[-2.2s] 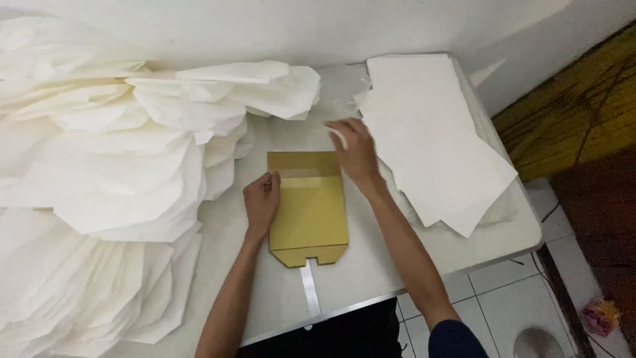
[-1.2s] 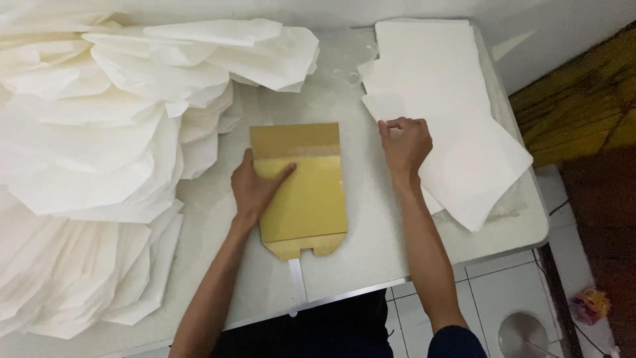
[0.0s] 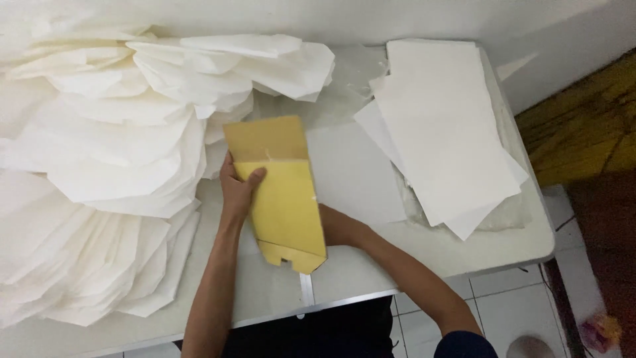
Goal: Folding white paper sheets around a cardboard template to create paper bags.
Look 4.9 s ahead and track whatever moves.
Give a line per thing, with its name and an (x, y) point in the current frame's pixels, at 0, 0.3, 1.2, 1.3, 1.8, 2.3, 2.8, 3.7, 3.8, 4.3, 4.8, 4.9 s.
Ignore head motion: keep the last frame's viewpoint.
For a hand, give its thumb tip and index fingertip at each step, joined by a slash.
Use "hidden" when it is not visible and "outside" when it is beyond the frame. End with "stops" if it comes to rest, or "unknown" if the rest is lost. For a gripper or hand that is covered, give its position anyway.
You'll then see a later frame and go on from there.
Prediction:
yellow cardboard template: (275, 193) (296, 186) (307, 184) (321, 190) (335, 205) (326, 206) (313, 176) (305, 167) (306, 166) (308, 169) stops
white paper sheet: (333, 179) (303, 198) (301, 201) (301, 201) (316, 204) (309, 207) (311, 210) (309, 197) stops
left hand: (269, 162)/(242, 140) (286, 164)/(265, 141) (285, 168)/(272, 145) (288, 167)/(279, 143) (288, 169)/(281, 154) (288, 169)/(287, 154) (291, 167)/(275, 164) (282, 164)/(265, 141) (282, 165)/(264, 140) (283, 169)/(267, 148) (289, 174)/(272, 153) (290, 172)/(272, 153)
right hand: (300, 224)/(298, 218) (338, 169)/(335, 158) (349, 148)/(356, 133) (339, 157)/(348, 144) (344, 169)/(353, 144) (355, 155)/(359, 143) (343, 152)/(365, 119) (337, 157)/(334, 145) (337, 158)/(335, 145) (341, 153)/(339, 140) (338, 164)/(357, 126) (340, 163)/(353, 134)

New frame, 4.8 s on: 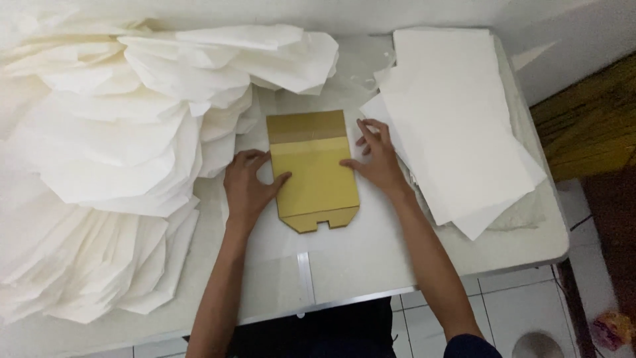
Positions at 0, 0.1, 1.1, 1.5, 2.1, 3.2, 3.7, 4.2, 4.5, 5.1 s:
left hand: (288, 173)/(270, 152) (289, 171)/(270, 152) (281, 160)/(265, 147) (280, 160)/(265, 146) (280, 163)/(265, 150) (290, 183)/(269, 160) (293, 183)/(273, 159) (325, 212)/(324, 179) (326, 207)/(317, 173) (325, 206)/(313, 171)
right hand: (340, 162)/(359, 122) (342, 161)/(355, 130) (339, 156)/(345, 135) (339, 157)/(345, 135) (337, 157)/(344, 137) (345, 169)/(350, 152) (346, 169)/(352, 155) (351, 170)/(354, 157) (376, 182)/(394, 172) (379, 181)/(382, 167)

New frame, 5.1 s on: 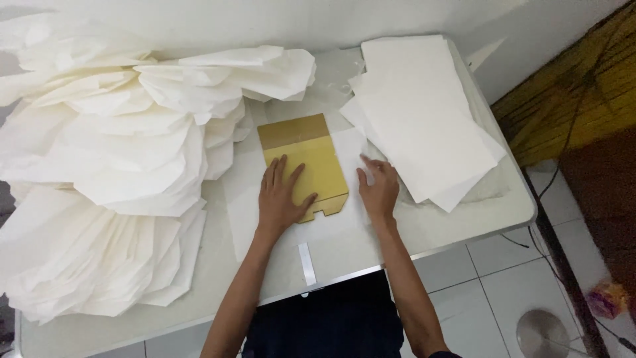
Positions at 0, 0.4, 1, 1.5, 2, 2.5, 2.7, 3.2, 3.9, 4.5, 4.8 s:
left hand: (316, 195)/(303, 166) (297, 187)/(303, 166) (304, 187)/(301, 166) (302, 187)/(300, 166) (303, 187)/(301, 166) (303, 186)/(301, 165) (303, 186)/(301, 165) (304, 198)/(300, 167) (307, 182)/(304, 158) (326, 159)/(331, 138) (326, 158)/(330, 136)
right hand: (361, 169)/(362, 157) (357, 182)/(372, 169) (362, 172)/(375, 160) (364, 173)/(369, 162) (324, 188)/(317, 175) (322, 190)/(306, 170) (315, 194)/(305, 173) (319, 191)/(311, 169) (318, 193)/(306, 171) (323, 209)/(325, 181) (341, 237)/(337, 211)

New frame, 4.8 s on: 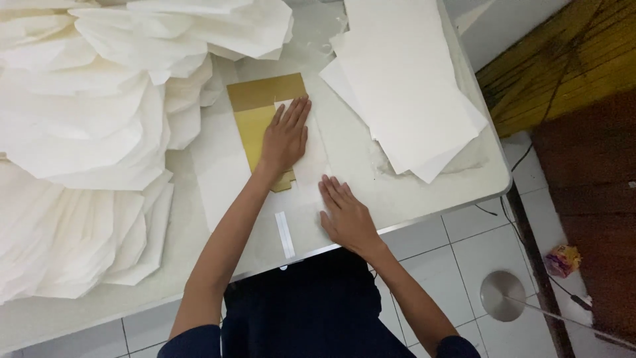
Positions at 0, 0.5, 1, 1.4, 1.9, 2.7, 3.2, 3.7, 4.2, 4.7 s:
yellow cardboard template: (276, 132) (277, 132) (276, 132) (274, 132) (274, 131) (276, 132) (277, 131) (279, 133) (289, 134) (288, 134)
white paper sheet: (279, 157) (279, 156) (278, 156) (278, 157) (278, 157) (278, 156) (279, 156) (281, 157) (292, 158) (293, 156)
left hand: (305, 127)/(310, 104) (306, 128)/(310, 104) (304, 127)/(308, 103) (303, 126)/(305, 102) (316, 129)/(306, 100) (288, 114)/(280, 90) (235, 179)/(210, 160) (247, 194)/(220, 179) (260, 170)/(232, 164) (303, 177)/(291, 166)
right hand: (321, 211)/(317, 184) (308, 116)/(319, 104) (317, 148)/(318, 125) (330, 186)/(335, 163) (335, 194)/(325, 174) (306, 136)/(298, 132) (304, 141)/(294, 136) (291, 136)/(289, 115) (302, 138)/(299, 117) (301, 138)/(298, 117)

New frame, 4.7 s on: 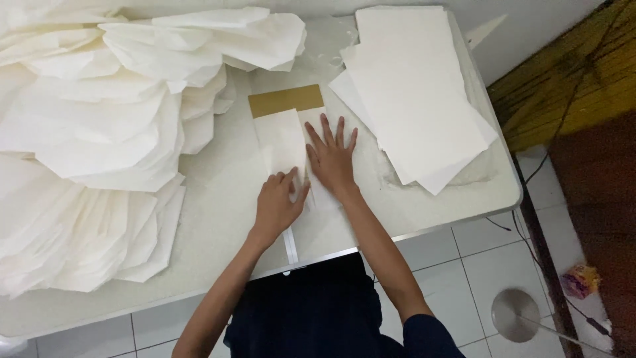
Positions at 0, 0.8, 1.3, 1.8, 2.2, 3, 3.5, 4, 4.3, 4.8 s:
left hand: (308, 183)/(297, 172) (307, 180)/(297, 140) (306, 166)/(297, 141) (304, 167)/(297, 141) (306, 168)/(301, 149) (319, 205)/(300, 156) (308, 180)/(298, 155) (291, 144)/(291, 138) (293, 140)/(280, 117) (295, 137)/(277, 114)
right hand: (308, 144)/(306, 124) (307, 145)/(301, 126) (306, 144)/(301, 126) (307, 145)/(302, 126) (307, 145)/(302, 126) (307, 146)/(302, 127) (306, 145)/(307, 135) (299, 156)/(292, 136) (300, 157)/(293, 137) (294, 190)/(294, 168)

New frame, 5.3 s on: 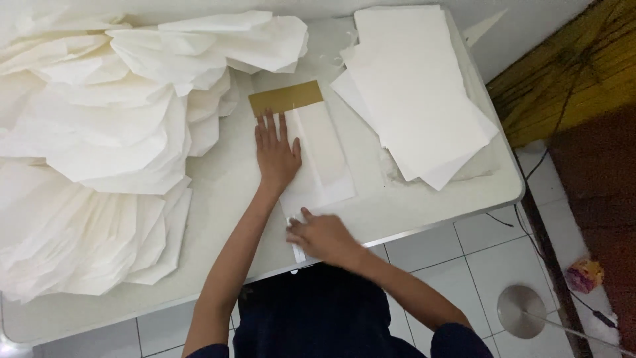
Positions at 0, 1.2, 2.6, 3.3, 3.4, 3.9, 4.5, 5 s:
left hand: (298, 138)/(280, 116) (311, 215)/(299, 181) (314, 213)/(299, 180) (315, 192)/(298, 178) (314, 203)/(298, 178) (302, 202)/(297, 176) (308, 190)/(301, 173) (303, 184)/(304, 171)
right hand: (286, 241)/(287, 232) (331, 207)/(330, 179) (339, 210)/(328, 174) (333, 205)/(324, 176) (336, 203)/(324, 176) (337, 199)/(321, 173) (332, 174)/(338, 170) (332, 177)/(335, 176)

